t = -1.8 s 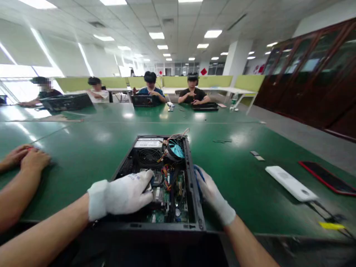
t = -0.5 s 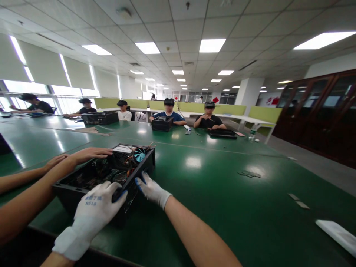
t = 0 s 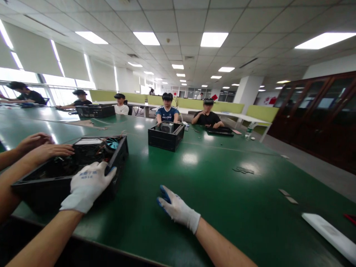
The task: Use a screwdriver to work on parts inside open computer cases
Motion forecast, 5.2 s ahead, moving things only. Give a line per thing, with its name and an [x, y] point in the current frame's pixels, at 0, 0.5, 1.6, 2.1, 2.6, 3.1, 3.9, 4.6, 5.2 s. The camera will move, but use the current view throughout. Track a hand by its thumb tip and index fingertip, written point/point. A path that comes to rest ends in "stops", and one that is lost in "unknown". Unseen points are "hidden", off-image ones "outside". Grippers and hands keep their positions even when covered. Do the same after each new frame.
black computer case with teal fan: [75, 171] [67, 170] stops
black computer case with dark motherboard: [166, 136] [166, 136] [166, 148] [182, 185] [193, 202] [192, 204] [188, 206] [188, 209] [189, 210]
round blue CPU cooler fan: hidden hidden hidden [185, 187] [185, 187] [185, 187] [185, 187] [185, 187] [175, 194]
left hand: [115, 168]/[106, 169] [149, 209]/[145, 204] [149, 211]/[146, 205] [144, 206]/[140, 198] [142, 193]/[140, 195] [145, 193]/[141, 203] [142, 224]/[134, 241] [146, 236]/[137, 253] [144, 235]/[136, 255]
right hand: [158, 199]/[163, 186] [176, 161]/[181, 151] [174, 156]/[177, 151] [194, 218]/[196, 208] [221, 260]/[225, 261] [220, 265]/[227, 257] [247, 266]/outside [199, 216]/[200, 203] [185, 203]/[185, 201]

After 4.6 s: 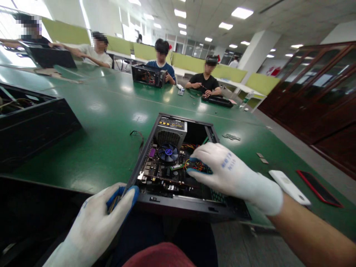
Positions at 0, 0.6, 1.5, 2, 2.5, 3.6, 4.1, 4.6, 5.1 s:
round blue CPU cooler fan: [169, 154] [167, 153] [191, 142] stops
small square CPU chip: [114, 203] [113, 203] [114, 203] [97, 193] hidden hidden hidden hidden hidden
left hand: [135, 188]/[128, 201] [133, 188]/[127, 202] [133, 190]/[127, 199] [111, 179]/[106, 177] [174, 153]/[173, 149] [168, 161]/[169, 156] [167, 158]/[169, 155] stops
right hand: [191, 172]/[193, 161] [176, 161]/[176, 160] [190, 143]/[193, 141] [211, 129]/[211, 129] [221, 145]/[216, 145] [219, 145]/[214, 146] [218, 145]/[213, 147] stops

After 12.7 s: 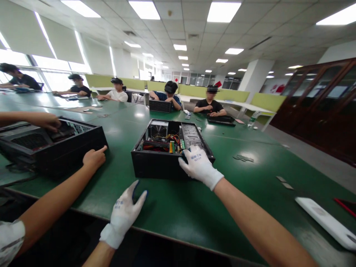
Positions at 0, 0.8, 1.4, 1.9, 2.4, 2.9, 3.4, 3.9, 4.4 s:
black computer case with blue motherboard and orange cable: [172, 148] [198, 189] [199, 188] [196, 189] [198, 191] stops
square black CPU fan with heatsink: hidden [180, 174] [180, 174] [180, 174] [177, 172] [186, 167] [190, 171] [194, 180] [196, 180]
small square CPU chip: hidden hidden [127, 213] [123, 225] stops
left hand: [144, 191]/[138, 182] [138, 209]/[137, 202] [142, 201]/[139, 195] [140, 210]/[139, 202] [140, 209]/[138, 201] [141, 209]/[140, 201] [140, 210]/[139, 201] [138, 210]/[137, 203] [139, 209]/[136, 204]
right hand: [179, 159]/[185, 155] [224, 240]/[233, 234] [223, 233]/[232, 228] [222, 239]/[233, 233] [178, 180]/[183, 169] [187, 176]/[190, 163] [193, 177]/[191, 165] [198, 191]/[194, 177] [198, 190]/[194, 178]

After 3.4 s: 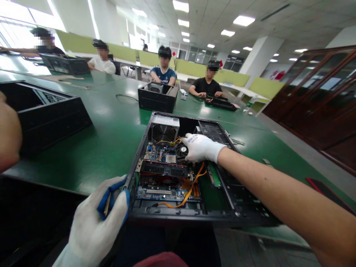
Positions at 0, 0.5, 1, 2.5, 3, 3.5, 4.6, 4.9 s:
square black CPU fan with heatsink: [183, 151] [187, 160] [189, 160] [185, 151] [187, 148] [188, 150] [183, 150] [183, 150]
right hand: [186, 157]/[185, 145] [191, 170]/[187, 157] [190, 170]/[187, 159] [183, 149]/[181, 142] [183, 142]/[186, 148] unknown

